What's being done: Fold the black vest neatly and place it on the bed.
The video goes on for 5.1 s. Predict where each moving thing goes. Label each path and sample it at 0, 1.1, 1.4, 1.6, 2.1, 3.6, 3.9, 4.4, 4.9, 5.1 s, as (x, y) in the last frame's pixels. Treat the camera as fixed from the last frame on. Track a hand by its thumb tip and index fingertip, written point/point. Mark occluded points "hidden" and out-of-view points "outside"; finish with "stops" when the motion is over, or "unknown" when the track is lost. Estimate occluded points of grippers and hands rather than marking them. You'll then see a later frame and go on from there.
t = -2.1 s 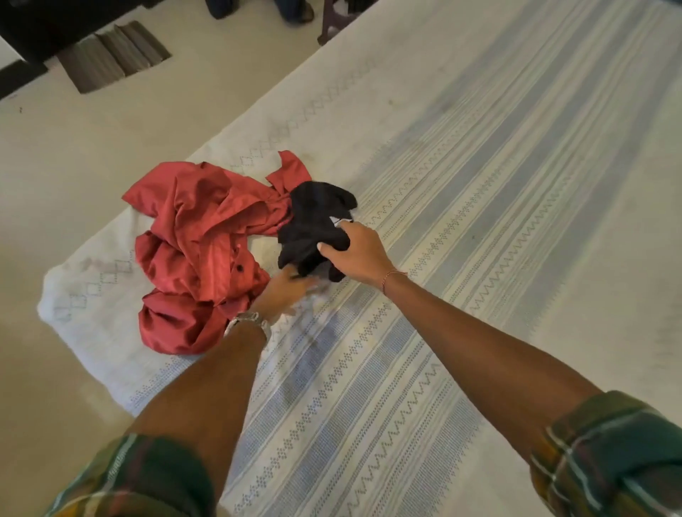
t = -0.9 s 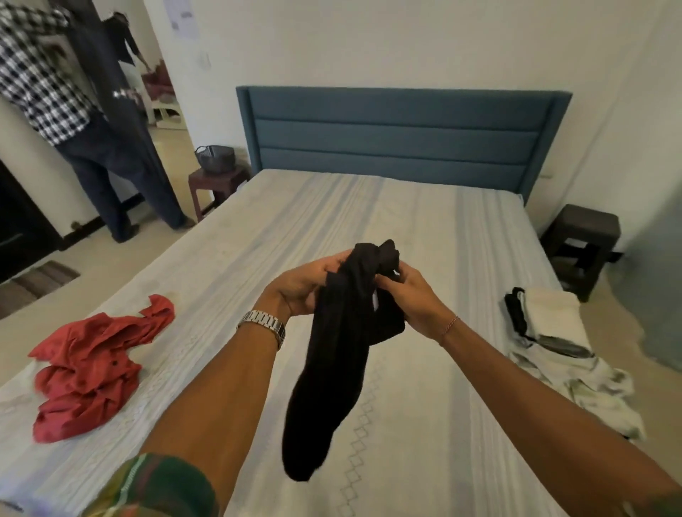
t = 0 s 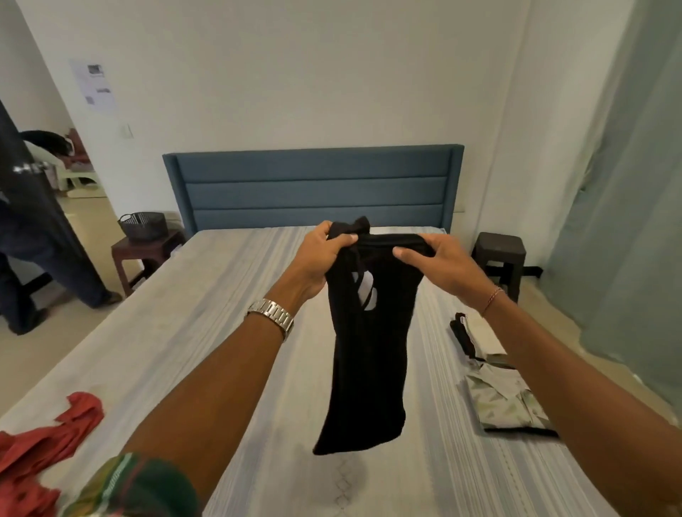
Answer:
black sleeveless vest: (370, 341) (402, 317) (405, 396) (389, 386) (383, 387) (412, 366) (422, 360) (413, 364) (420, 372) (418, 356)
left hand: (354, 238)/(351, 235) (294, 190)/(294, 182) (330, 247)/(335, 253) (305, 235)/(311, 236) (300, 219)/(302, 218) (353, 185)/(343, 190) (428, 205)/(418, 212) (428, 213)/(431, 212) (369, 210)/(372, 208) (330, 200)/(327, 196)
right hand: (397, 248)/(394, 245) (569, 204)/(541, 208) (452, 299)/(439, 311) (483, 272)/(462, 269) (491, 225)/(483, 227) (477, 208)/(459, 205) (448, 185)/(426, 188) (440, 236)/(422, 202) (454, 205)/(456, 202) (492, 190)/(493, 187)

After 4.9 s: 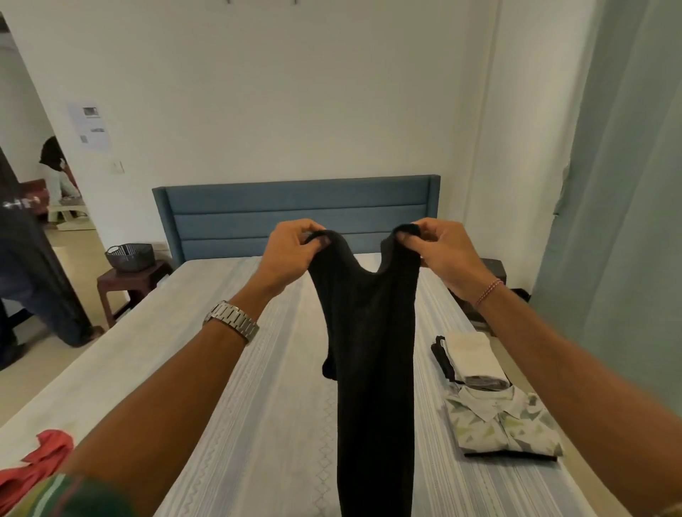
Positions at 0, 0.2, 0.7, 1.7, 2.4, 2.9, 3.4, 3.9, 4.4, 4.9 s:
black sleeveless vest: (373, 389) (372, 374) (339, 362) outside (353, 493) (360, 501) (359, 486) (358, 495) outside outside
left hand: (325, 239)/(329, 237) (290, 231)/(287, 227) (247, 232)/(254, 227) (186, 321)/(184, 316) (297, 367)/(291, 369) (315, 397)/(312, 399) (320, 385)/(317, 387) (309, 414)/(304, 406) (280, 491)/(274, 497) outside
right hand: (398, 233)/(400, 230) (430, 219)/(432, 216) (459, 229)/(450, 230) (612, 332)/(580, 322) (397, 366)/(403, 373) (391, 393)/(396, 399) (389, 384)/(398, 395) (398, 397)/(409, 401) (426, 478)/(435, 499) outside

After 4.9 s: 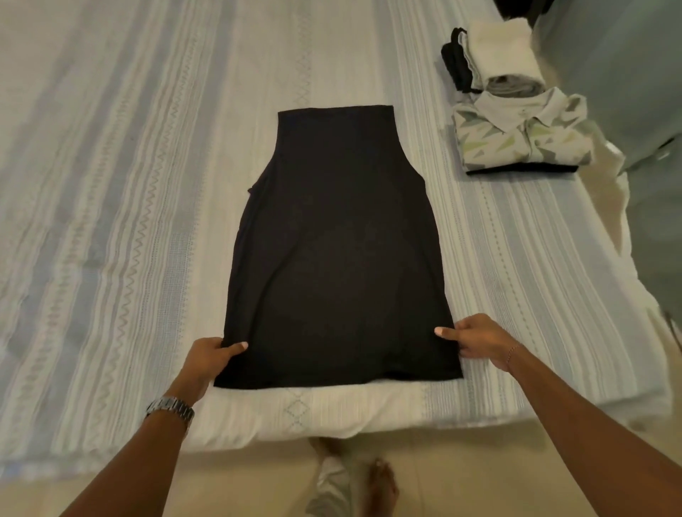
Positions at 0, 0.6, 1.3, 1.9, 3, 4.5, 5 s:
black sleeveless vest: (340, 243) (336, 246) (335, 250) (339, 249) (346, 210) (347, 221) (348, 219)
left hand: (246, 342)/(236, 358) (224, 382)/(220, 387) (231, 382)/(201, 410) (322, 242)/(315, 243) (404, 187)/(392, 175) (426, 195)/(414, 173) (266, 189)/(259, 187)
right hand: (435, 332)/(454, 342) (471, 365)/(474, 370) (467, 367)/(497, 385) (444, 243)/(449, 248) (419, 167)/(427, 169) (452, 215)/(460, 220) (319, 196)/(317, 189)

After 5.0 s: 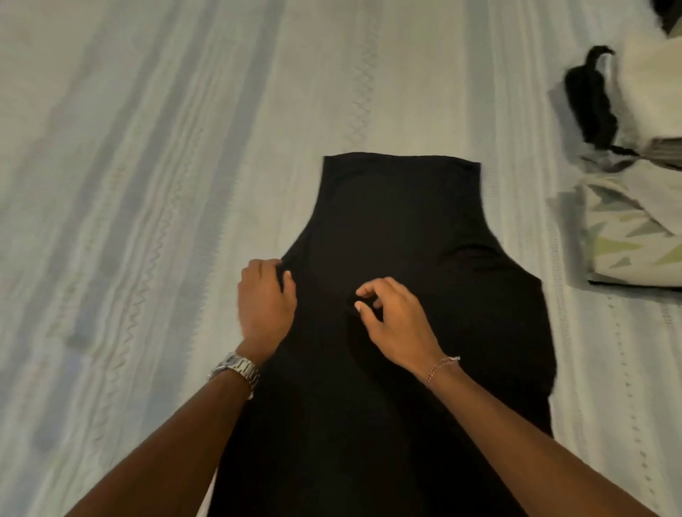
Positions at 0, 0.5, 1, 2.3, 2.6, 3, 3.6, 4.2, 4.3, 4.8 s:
black sleeveless vest: (396, 346) (375, 325) (363, 322) (361, 331) (360, 350) (367, 378) (359, 393) (367, 409) (374, 411) (410, 387)
left hand: (287, 274)/(278, 266) (252, 282)/(256, 290) (231, 258)/(253, 287) (249, 284)/(238, 300) (235, 308)/(229, 315) (219, 456)/(202, 470) outside outside outside outside
right hand: (357, 304)/(356, 290) (260, 271)/(261, 261) (245, 250)/(246, 251) (251, 265)/(249, 258) (263, 317)/(258, 299) (258, 411)/(259, 396) (222, 399)/(238, 403) (255, 389)/(259, 398) (276, 389)/(279, 398) (354, 391)/(358, 397)

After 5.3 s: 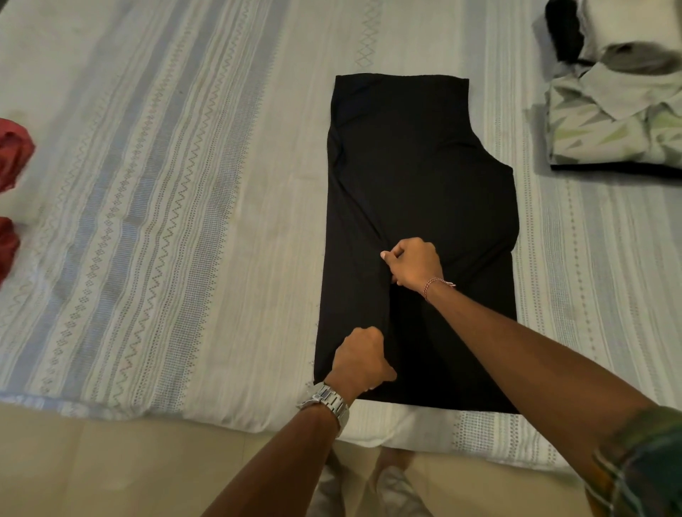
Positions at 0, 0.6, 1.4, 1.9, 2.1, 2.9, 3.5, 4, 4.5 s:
black sleeveless vest: (418, 226) (423, 226) (424, 228) (420, 222) (419, 215) (422, 210) (416, 207) (421, 214) (420, 200)
left hand: (393, 374)/(379, 357) (399, 380)/(391, 384) (339, 219)/(344, 225) (338, 171)/(332, 170) (344, 166)/(333, 168) (345, 151)/(334, 162) (349, 83)/(339, 87) (363, 75)/(358, 93) (360, 100)/(360, 88)
right hand: (384, 252)/(389, 261) (392, 258)/(404, 264) (372, 205)/(387, 203) (350, 174)/(359, 172) (363, 159)/(364, 163) (372, 138)/(382, 131) (343, 102)/(348, 103) (351, 117)/(367, 114) (378, 148)/(385, 145)

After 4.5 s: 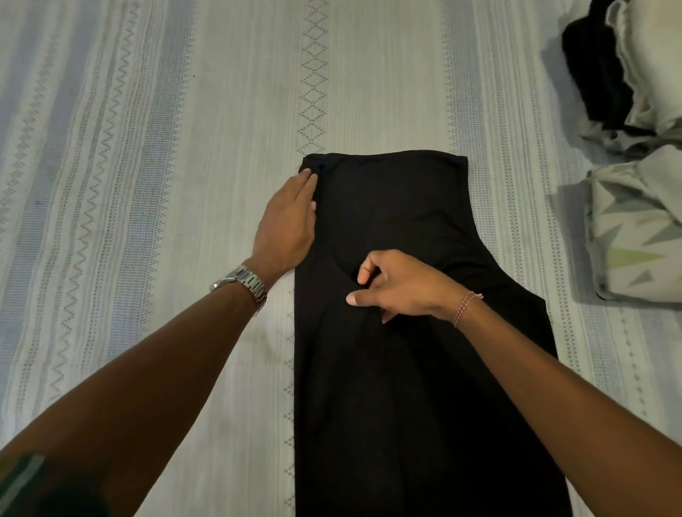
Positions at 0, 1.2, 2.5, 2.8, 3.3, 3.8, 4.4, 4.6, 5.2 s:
black sleeveless vest: (421, 378) (431, 403) (437, 494) (438, 506) (440, 508) (451, 493) outside outside (404, 463)
left hand: (311, 202)/(309, 177) (355, 408)/(347, 363) outside outside outside (547, 506)/(596, 484) (580, 494)/(596, 487) (563, 487)/(570, 486) (420, 485)/(433, 470)
right hand: (347, 301)/(358, 288) (387, 414)/(395, 423) outside outside outside outside outside outside outside

